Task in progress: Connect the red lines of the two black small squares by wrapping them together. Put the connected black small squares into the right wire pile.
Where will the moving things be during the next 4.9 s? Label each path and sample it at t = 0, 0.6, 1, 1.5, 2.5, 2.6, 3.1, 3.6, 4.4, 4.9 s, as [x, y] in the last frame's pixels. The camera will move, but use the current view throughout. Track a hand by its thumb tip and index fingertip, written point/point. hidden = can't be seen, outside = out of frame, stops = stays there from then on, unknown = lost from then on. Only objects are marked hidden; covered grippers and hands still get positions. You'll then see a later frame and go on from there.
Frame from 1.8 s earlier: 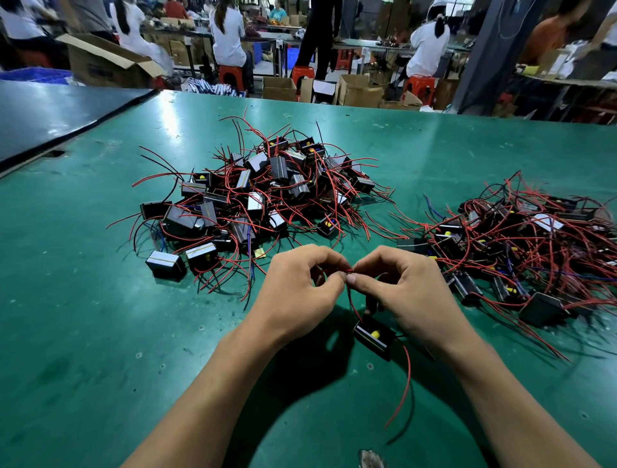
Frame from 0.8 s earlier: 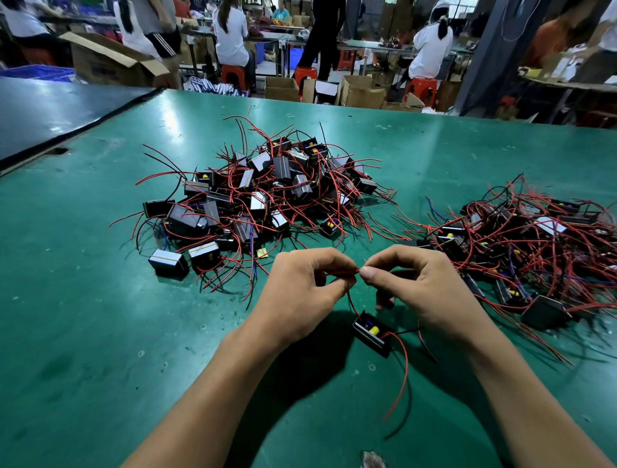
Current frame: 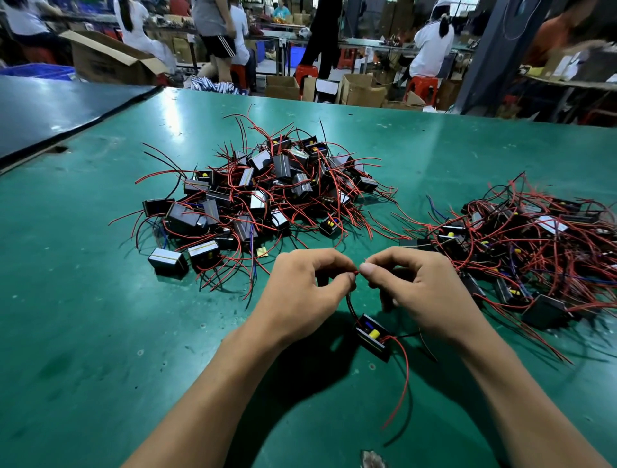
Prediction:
black module with yellow part and red wires: [374, 336] [362, 332] [360, 332] [357, 330] [376, 310] [376, 310] [377, 311] [398, 287] [392, 268] [464, 237]
black module with red and blue wires: hidden hidden hidden hidden [311, 301] [311, 301] [367, 310] [374, 299] [376, 276] [451, 244]
left hand: [349, 273]/[357, 272] [344, 266]/[348, 268] [348, 266]/[351, 268] [342, 264]/[347, 267] [313, 253]/[317, 259] [311, 253]/[314, 263] [339, 271]/[351, 277] [331, 261]/[343, 277] [320, 260]/[332, 274] [322, 261]/[330, 274]
right hand: [361, 267]/[363, 275] [360, 273]/[360, 252] [357, 269]/[358, 275] [356, 275]/[355, 260] [402, 233]/[394, 241] [414, 225]/[407, 234] [346, 287]/[359, 279] [359, 286]/[392, 264] [367, 281]/[383, 227] [449, 244]/[471, 218]

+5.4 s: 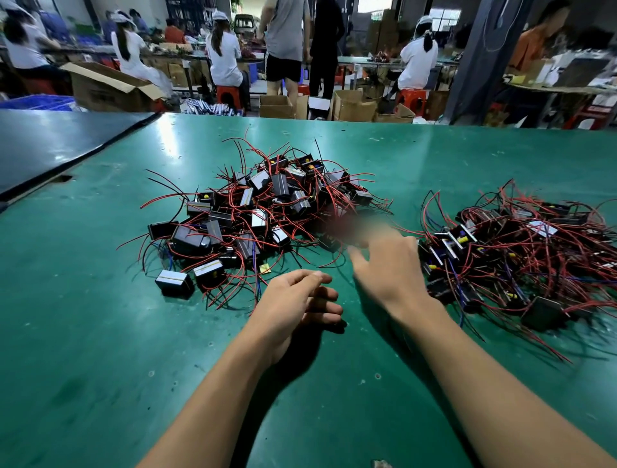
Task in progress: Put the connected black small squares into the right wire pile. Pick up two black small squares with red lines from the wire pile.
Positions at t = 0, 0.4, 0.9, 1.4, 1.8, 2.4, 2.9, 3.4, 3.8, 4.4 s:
black module with yellow part and red wires: [332, 237] [332, 236] [332, 250] [315, 311] [315, 312] [315, 310] [315, 312] [313, 312] [313, 312] [299, 313]
black module with gray side and red wires: [300, 202] [300, 202] [300, 202] [300, 202] [300, 202] [322, 174] [374, 138] [348, 201] [358, 177] [368, 299]
black module with silver side and red wires: hidden hidden hidden hidden hidden [282, 177] [300, 183] [266, 240] stops
left hand: [321, 274]/[330, 283] [320, 271]/[329, 277] [310, 269]/[320, 273] [310, 270]/[315, 275] [314, 274]/[319, 279] [316, 273]/[318, 277] [315, 274]/[319, 280] [314, 272]/[317, 278] [312, 273]/[316, 271] [293, 266]/[297, 268]
right hand: [350, 243]/[351, 234] [320, 237]/[344, 219] [338, 239]/[336, 240] [345, 291]/[322, 279] [293, 215]/[308, 200] [328, 168]/[328, 176] [383, 135]/[369, 142] [347, 199]/[349, 203] [361, 172]/[359, 173] [374, 323]/[368, 290]

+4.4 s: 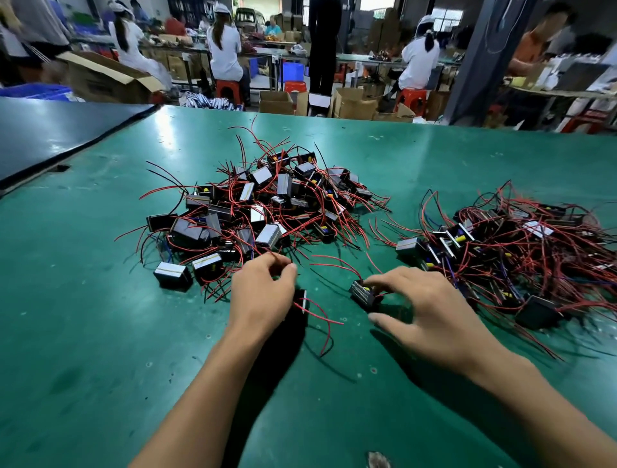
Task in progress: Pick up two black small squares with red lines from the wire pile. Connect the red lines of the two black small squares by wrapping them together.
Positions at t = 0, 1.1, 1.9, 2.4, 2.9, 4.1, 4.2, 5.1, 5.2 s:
black module with yellow part and red wires: [297, 307] [317, 299] [308, 315] [303, 315] [305, 315] [318, 312] [320, 312] [324, 313] [324, 314]
black module with gray side and red wires: [365, 295] [374, 326] [357, 315] [367, 306] [366, 311] [361, 308] stops
left hand: [292, 261]/[296, 263] [315, 260]/[319, 265] [326, 283]/[329, 288] [318, 274]/[315, 260] [324, 276]/[323, 266] [335, 274]/[344, 270] [333, 272]/[343, 268] [339, 280]/[350, 278] [337, 280]/[349, 278]
right hand: [371, 318]/[366, 286] [380, 315]/[370, 317] [362, 311]/[347, 301] [351, 312]/[361, 295] [351, 287]/[355, 279] [356, 282]/[352, 280] [359, 280]/[354, 280] [353, 284]/[352, 275] [353, 285]/[352, 280]

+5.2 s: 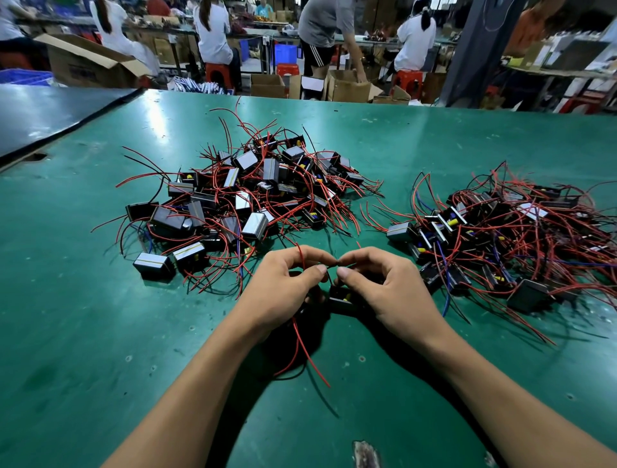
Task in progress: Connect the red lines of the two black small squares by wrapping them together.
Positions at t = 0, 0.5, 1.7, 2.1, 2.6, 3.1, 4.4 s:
left hand: [324, 267]/[335, 265] [335, 264]/[337, 268] [346, 276]/[349, 274] [341, 274]/[346, 272] [339, 273]/[343, 271] [337, 272]/[342, 271] [335, 277]/[337, 275]
right hand: [340, 272]/[339, 267] [339, 272]/[342, 271] [348, 264]/[354, 278] [353, 261]/[353, 265] [347, 270]/[347, 269] [355, 262]/[351, 269] [350, 270]/[348, 260]

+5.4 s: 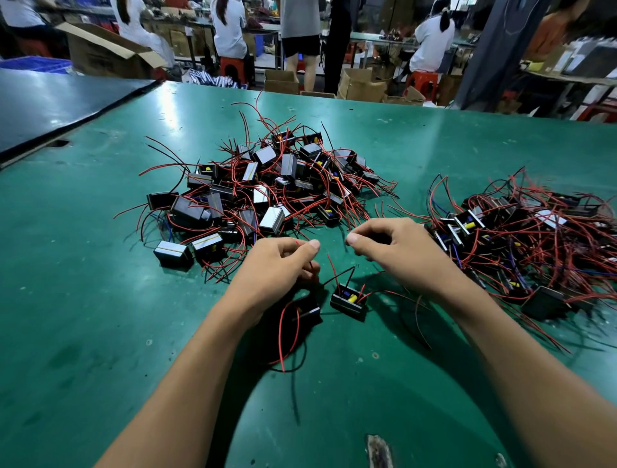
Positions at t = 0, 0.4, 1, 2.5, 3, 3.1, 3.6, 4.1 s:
left hand: [316, 241]/[319, 255] [324, 250]/[319, 244] [331, 253]/[333, 246] [336, 253]/[339, 253] [341, 256]/[342, 253] [340, 256]/[341, 254] [336, 254]/[338, 256] [342, 260]/[345, 259]
right hand: [348, 234]/[347, 244] [332, 264]/[325, 267] [343, 262]/[340, 262] [339, 267]/[348, 258] [347, 246]/[348, 264] [346, 247]/[346, 265] [344, 261]/[340, 245] [348, 254]/[351, 263]

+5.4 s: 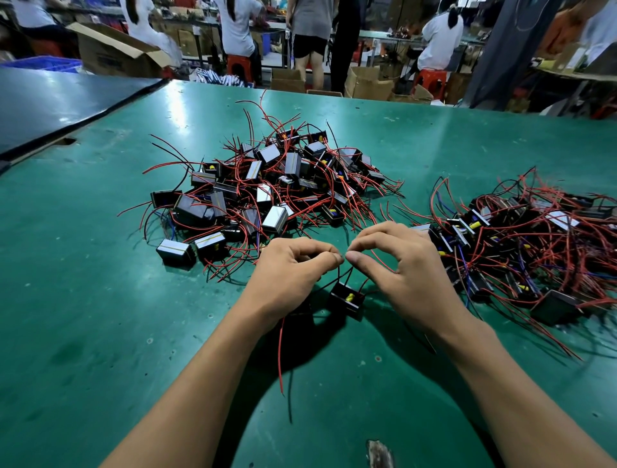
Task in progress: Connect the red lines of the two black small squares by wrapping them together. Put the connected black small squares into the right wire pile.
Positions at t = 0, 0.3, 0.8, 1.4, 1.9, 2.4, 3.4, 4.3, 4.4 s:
black module with yellow part and red wires: hidden hidden hidden [317, 296] [389, 241] [411, 250] hidden hidden hidden
black module with gray side and red wires: [347, 299] [347, 297] [345, 296] [361, 287] [413, 238] [435, 248] hidden hidden hidden
black module with silver side and red wires: [275, 220] [275, 220] [275, 220] [275, 220] [275, 220] [275, 220] [275, 220] [290, 194] [283, 198]
left hand: [339, 255]/[342, 260] [340, 254]/[343, 258] [339, 250]/[341, 257] [326, 237]/[335, 243] [333, 245]/[343, 246] [338, 253]/[344, 259] [330, 254]/[338, 258] [256, 212]/[254, 215] [265, 205]/[272, 215]
right hand: [349, 255]/[350, 253] [350, 253]/[347, 262] [347, 254]/[350, 251] [370, 234]/[366, 245] [469, 216]/[463, 239] [467, 207]/[480, 201] [394, 245]/[391, 240] [294, 190]/[295, 177] [292, 192]/[288, 172]

